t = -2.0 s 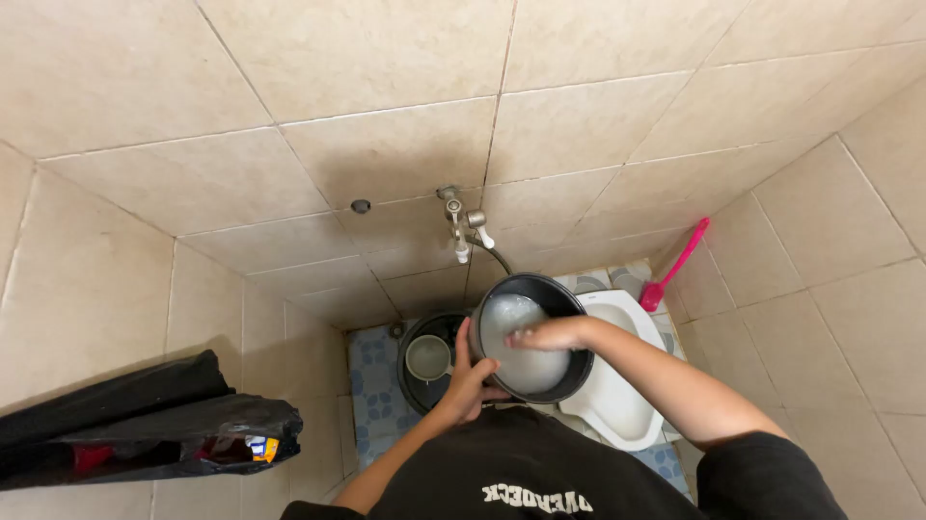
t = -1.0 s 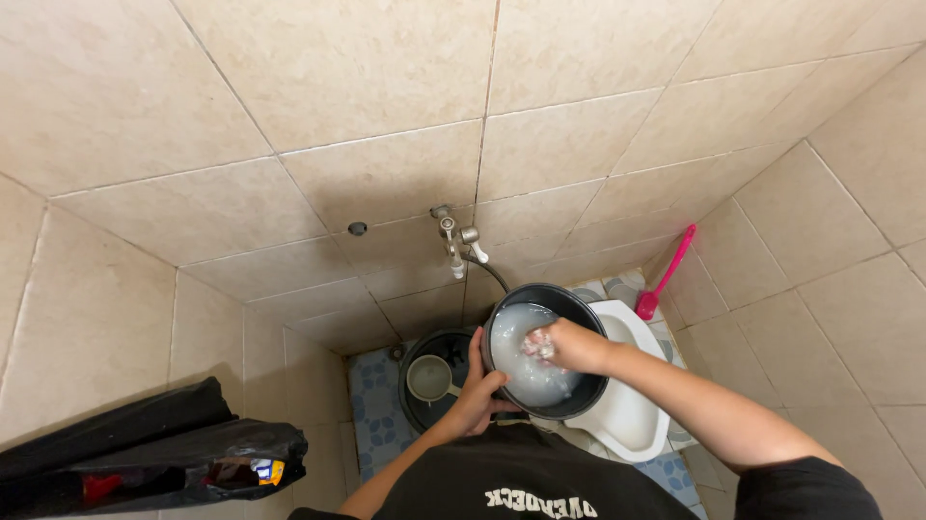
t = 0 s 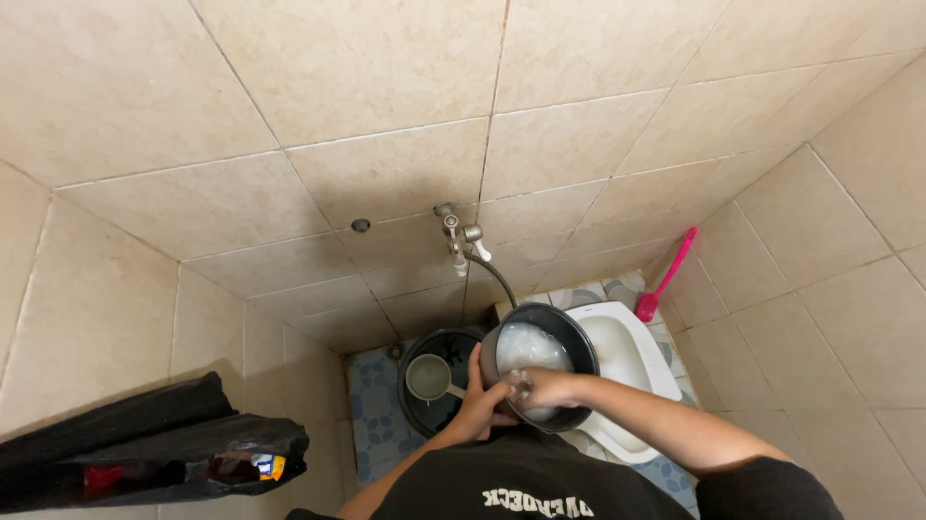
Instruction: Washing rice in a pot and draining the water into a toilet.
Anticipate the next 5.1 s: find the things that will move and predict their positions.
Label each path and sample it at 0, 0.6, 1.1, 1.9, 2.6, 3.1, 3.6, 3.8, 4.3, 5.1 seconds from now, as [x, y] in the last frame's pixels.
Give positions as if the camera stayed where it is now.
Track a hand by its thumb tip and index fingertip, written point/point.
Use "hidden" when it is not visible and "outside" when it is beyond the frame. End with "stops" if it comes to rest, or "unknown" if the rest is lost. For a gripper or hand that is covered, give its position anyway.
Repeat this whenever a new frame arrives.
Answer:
dark metal rice pot: [538, 367] [549, 374] [530, 353] [526, 352] [514, 349] [522, 349] [523, 349] [524, 348] [516, 355] [514, 341]
left hand: [508, 388]/[481, 346] [512, 398]/[488, 345] [496, 371]/[468, 334] [489, 380]/[464, 331] [482, 374]/[453, 330] [489, 376]/[460, 329] [483, 380]/[460, 331] [484, 379]/[461, 332] [482, 384]/[457, 332] [478, 375]/[450, 319]
right hand: [519, 409]/[506, 400] [520, 396]/[504, 385] [508, 381]/[511, 358] [519, 352]/[491, 351] [500, 351]/[500, 338] [492, 382]/[489, 376] [516, 357]/[510, 353] [514, 363]/[503, 356] [491, 349]/[501, 340] [487, 370]/[482, 361]

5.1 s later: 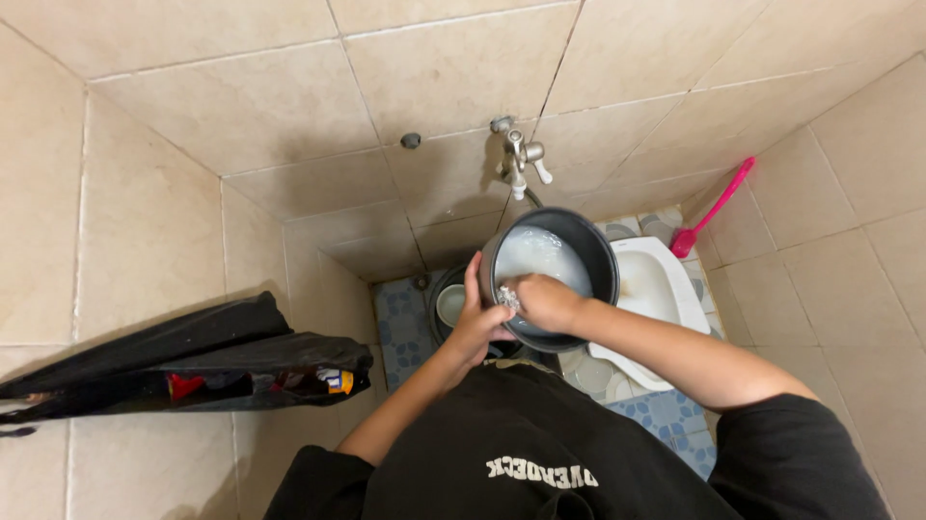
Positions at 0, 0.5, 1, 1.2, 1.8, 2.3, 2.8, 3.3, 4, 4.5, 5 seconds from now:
dark metal rice pot: [547, 279] [538, 272] [530, 272] [534, 273] [536, 276] [550, 291] [608, 322] [664, 334] [622, 311] [610, 310] [611, 304]
left hand: [509, 311]/[479, 253] [494, 301]/[471, 248] [491, 296]/[465, 255] [492, 305]/[468, 253] [494, 309]/[471, 254] [504, 322]/[488, 264] [565, 342]/[552, 288] [634, 343]/[618, 296] [632, 314]/[602, 285] [637, 312]/[608, 279] [641, 314]/[617, 272]
right hand: [514, 308]/[508, 299] [514, 265]/[515, 250] [507, 320]/[486, 307] [505, 299]/[514, 293] [514, 284]/[491, 258] [525, 317]/[517, 291] [604, 316]/[606, 318] [701, 356]/[715, 342] [637, 339]/[635, 334] [610, 343]/[609, 340] [607, 341]/[606, 338]

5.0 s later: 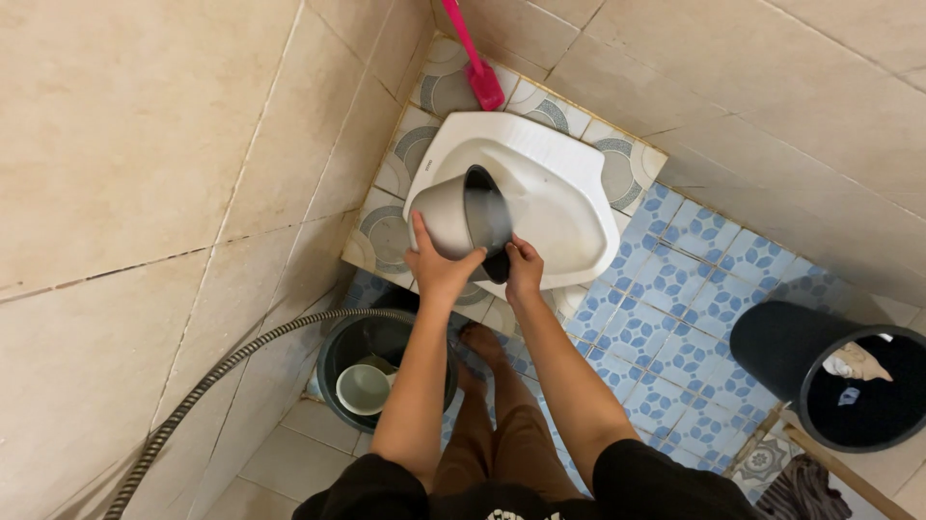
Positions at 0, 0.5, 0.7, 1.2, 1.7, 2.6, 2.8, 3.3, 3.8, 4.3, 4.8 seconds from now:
dark metal rice pot: [462, 222] [455, 216] [455, 213] [453, 241] [392, 394] [238, 503] [227, 517] [203, 505] [240, 498] [225, 505] [230, 498]
left hand: [480, 252]/[407, 210] [479, 259]/[404, 203] [481, 258]/[408, 199] [433, 309]/[364, 243] [308, 431]/[390, 373] outside/[226, 485] outside/[217, 494] outside/[207, 498] outside/[226, 486] outside/[223, 492] outside/[221, 489]
right hand: [510, 242]/[509, 234] [499, 233]/[492, 230] [514, 239]/[484, 225] [503, 287]/[516, 239] [463, 464]/[459, 361] outside outside [203, 512]/[179, 491] outside outside/[151, 517] [244, 484]/[219, 453]

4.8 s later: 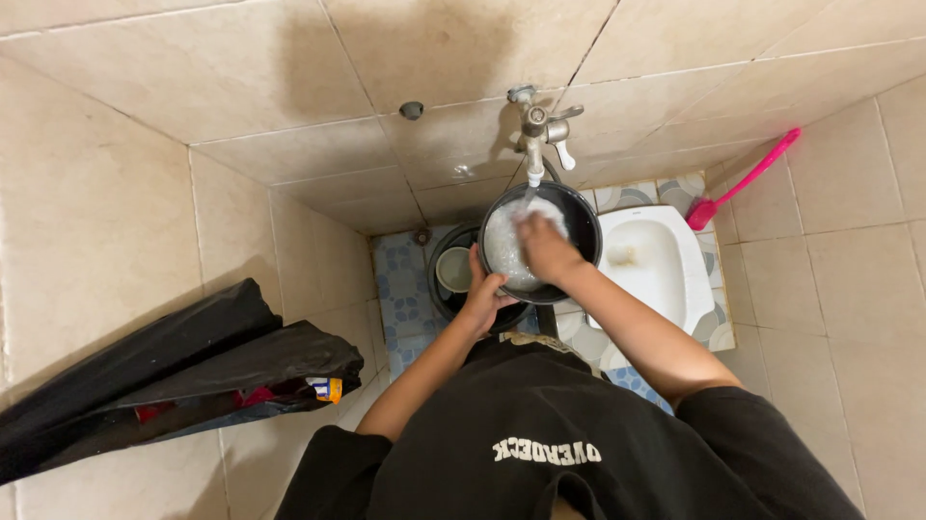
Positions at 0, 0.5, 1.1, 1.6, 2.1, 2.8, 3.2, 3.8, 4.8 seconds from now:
dark metal rice pot: [540, 243] [546, 244] [536, 238] [535, 242] [533, 235] [535, 220] [536, 219] [534, 220] [539, 228]
left hand: [502, 276]/[476, 244] [503, 278]/[481, 240] [498, 278]/[476, 241] [492, 273]/[474, 238] [494, 263]/[475, 238] [496, 251]/[474, 222] [496, 251]/[475, 221] [493, 251]/[476, 224] [498, 257]/[478, 228]
right hand: [533, 246]/[530, 224] [529, 252]/[517, 223] [526, 284]/[515, 285] [539, 284]/[530, 284] [503, 248]/[518, 224] [509, 197]/[503, 197] [510, 198]/[502, 195] [526, 205]/[517, 196] [523, 270]/[516, 270]

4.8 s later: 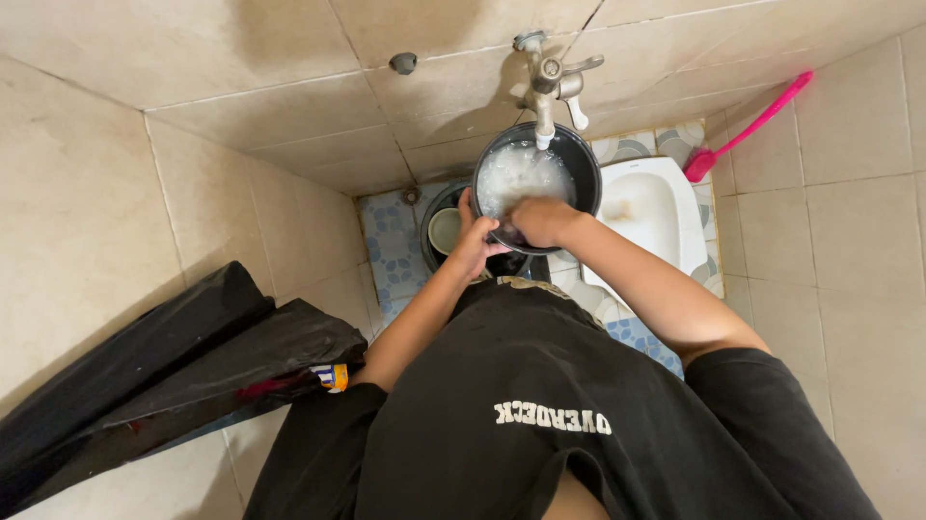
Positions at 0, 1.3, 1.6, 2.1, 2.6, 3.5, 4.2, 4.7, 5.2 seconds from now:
dark metal rice pot: [537, 188] [541, 197] [535, 192] [531, 183] [534, 181] [535, 183] [533, 196] [537, 225] [538, 240]
metal faucet lever: [577, 66] [577, 66] [577, 66] [577, 66] [577, 66] [550, 71] [550, 78] stops
left hand: [493, 221]/[470, 188] [498, 227]/[477, 192] [494, 222]/[470, 189] [488, 218]/[468, 185] [489, 218]/[472, 183] [493, 219]/[470, 184] [485, 230]/[469, 195] [481, 257]/[472, 219] [486, 272]/[471, 225]
right hand: [520, 234]/[512, 234] [506, 208]/[488, 200] [512, 212]/[513, 198] [499, 145]/[489, 149] [511, 212]/[522, 208] [541, 53]/[556, 47] [497, 206]/[501, 165] [499, 249]/[484, 231] [505, 275]/[526, 257]

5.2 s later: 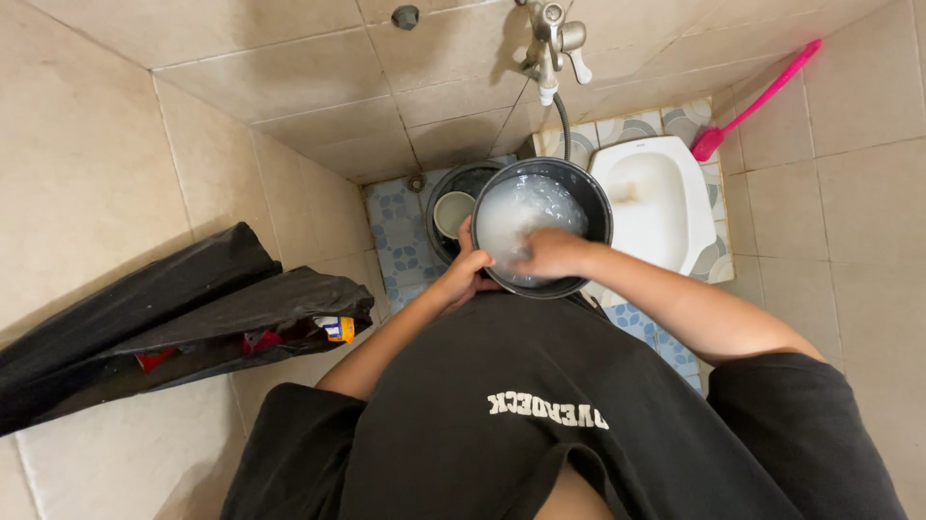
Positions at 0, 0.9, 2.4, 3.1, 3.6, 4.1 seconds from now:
dark metal rice pot: [541, 227] [576, 241] [554, 249] [560, 235] stops
left hand: [490, 258]/[475, 215] [525, 274]/[506, 229] [515, 286]/[490, 245] [517, 277]/[488, 232] stops
right hand: [509, 263]/[529, 246] [548, 251]/[539, 216] [560, 303]/[544, 282] [550, 251]/[530, 219] [557, 282]/[548, 280] [539, 250]/[518, 245]

